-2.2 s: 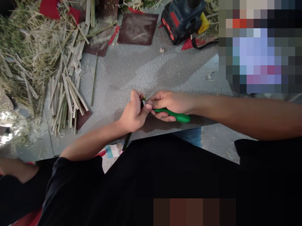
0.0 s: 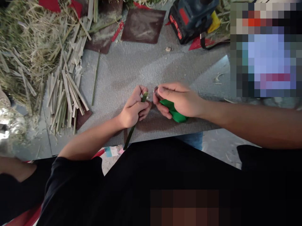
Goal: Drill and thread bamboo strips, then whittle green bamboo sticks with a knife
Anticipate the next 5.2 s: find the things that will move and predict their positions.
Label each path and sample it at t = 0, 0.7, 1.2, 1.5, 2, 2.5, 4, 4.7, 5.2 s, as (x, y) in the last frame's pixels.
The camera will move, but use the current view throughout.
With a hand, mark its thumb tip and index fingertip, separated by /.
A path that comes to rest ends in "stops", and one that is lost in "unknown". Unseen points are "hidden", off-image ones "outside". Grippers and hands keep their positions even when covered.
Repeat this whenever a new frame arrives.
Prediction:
green utility knife: (170, 105) (173, 112) (172, 112) (174, 111) (171, 110) (173, 112) (170, 99) (170, 103) (173, 105)
left hand: (151, 103)/(143, 98) (156, 107)/(149, 103) (158, 108)/(148, 101) (158, 108)/(149, 102) (155, 101)/(146, 100) (159, 107)/(149, 101) (156, 109)/(148, 101) (153, 95)/(145, 97) (151, 95)/(144, 97)
right hand: (148, 87)/(156, 103) (146, 103)/(158, 112) (145, 103)/(160, 112) (145, 105)/(160, 112) (147, 98)/(159, 107) (145, 107)/(159, 113) (144, 97)/(157, 100) (151, 89)/(156, 102) (154, 75)/(162, 107)

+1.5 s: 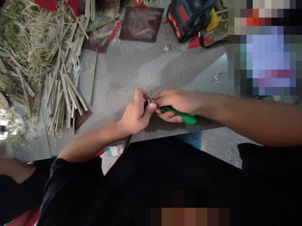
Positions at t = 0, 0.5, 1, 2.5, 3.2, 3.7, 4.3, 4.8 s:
green utility knife: (173, 110) (169, 109) (172, 112) (168, 99) (169, 102) (171, 104) (170, 114) (170, 114)
left hand: (156, 107)/(147, 101) (154, 101)/(144, 100) (157, 107)/(147, 101) (155, 109)/(147, 100) (152, 95)/(144, 96) (149, 95)/(143, 97) (160, 113)/(147, 100) (160, 109)/(147, 101)
right hand: (144, 105)/(159, 112) (145, 97)/(158, 107) (144, 107)/(158, 112) (142, 97)/(156, 99) (149, 89)/(155, 101) (153, 75)/(161, 106) (145, 106)/(160, 115) (145, 105)/(158, 114)

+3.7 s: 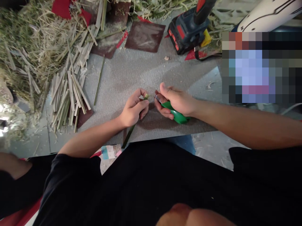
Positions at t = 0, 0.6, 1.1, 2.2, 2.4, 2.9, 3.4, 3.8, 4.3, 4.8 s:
green utility knife: (170, 107) (168, 116) (168, 116) (171, 102) (170, 100) (170, 103) (170, 103) (171, 103) (172, 103) (177, 97)
green bamboo strip: (134, 121) (135, 123) (136, 123) (144, 122) (145, 124) (146, 123) (150, 123) (149, 122) (145, 115) (139, 111)
left hand: (151, 98)/(144, 100) (159, 115)/(148, 103) (160, 111)/(148, 104) (150, 105)/(148, 100) (151, 107)/(149, 101) (153, 105)/(151, 99) (154, 107)/(151, 99) (154, 105)/(149, 98) (143, 94)/(140, 89) (133, 90)/(132, 83)
right hand: (154, 81)/(160, 109) (147, 108)/(159, 117) (146, 107)/(158, 116) (148, 94)/(158, 99) (148, 98)/(156, 101) (148, 95)/(159, 102) (150, 96)/(158, 100) (149, 94)/(159, 100) (149, 88)/(163, 95) (158, 71)/(169, 86)

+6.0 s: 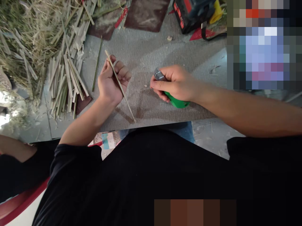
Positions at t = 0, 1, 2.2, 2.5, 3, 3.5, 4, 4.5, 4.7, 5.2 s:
green utility knife: (170, 93) (169, 91) (186, 58) (167, 66) (164, 66) (157, 73) (143, 56) (124, 59) (118, 36) (137, 65)
green bamboo strip: (120, 85) (117, 72) (133, 93) (130, 91) (129, 91) (133, 95) (128, 93) (120, 117) (117, 127) (117, 118)
left hand: (113, 59)/(112, 60) (72, 49)/(86, 60) (149, 76)/(148, 85) (141, 67)/(145, 82) (139, 69)/(143, 82) (141, 78)/(144, 89) (130, 70)/(132, 85) unknown
right hand: (143, 87)/(155, 89) (141, 81)/(154, 86) (160, 42)/(172, 51) (150, 66)/(156, 72) (151, 71)/(153, 64) (152, 76)/(154, 74) (139, 51)/(145, 53) (117, 54)/(123, 57) (119, 46)/(122, 51) (133, 65)/(136, 68)

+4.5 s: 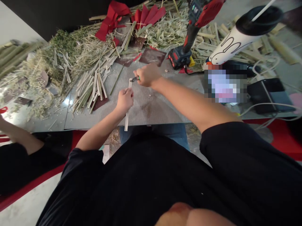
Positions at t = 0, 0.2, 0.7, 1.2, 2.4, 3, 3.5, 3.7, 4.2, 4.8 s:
green utility knife: (138, 78) (137, 64) (147, 82) (157, 76) (161, 77) (153, 82) (153, 82) (152, 84) (152, 83) (151, 80)
green bamboo strip: (130, 114) (127, 121) (129, 114) (140, 96) (142, 95) (138, 97) (134, 94) (133, 94) (133, 94) (135, 96)
right hand: (134, 74)/(137, 77) (136, 70)/(138, 73) (144, 81)/(145, 84) (150, 75)/(155, 79) (149, 78)/(154, 81) (151, 82)/(153, 85) (148, 83)/(153, 84) (147, 87)/(150, 83) (149, 88)/(148, 84) (146, 81)/(148, 81)

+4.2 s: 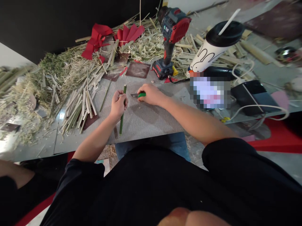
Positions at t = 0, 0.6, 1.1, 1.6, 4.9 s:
green utility knife: (141, 95) (139, 94) (137, 94) (150, 74) (142, 92)
green bamboo strip: (123, 109) (125, 111) (127, 116) (135, 132) (121, 110)
left hand: (125, 95)/(122, 95) (130, 94)/(126, 97) (136, 95)/(129, 100) (142, 109)/(136, 111) (117, 90)/(115, 95)
right hand: (139, 100)/(137, 96) (134, 95)/(136, 94) (134, 91)/(137, 95) (144, 79)/(145, 78) unknown

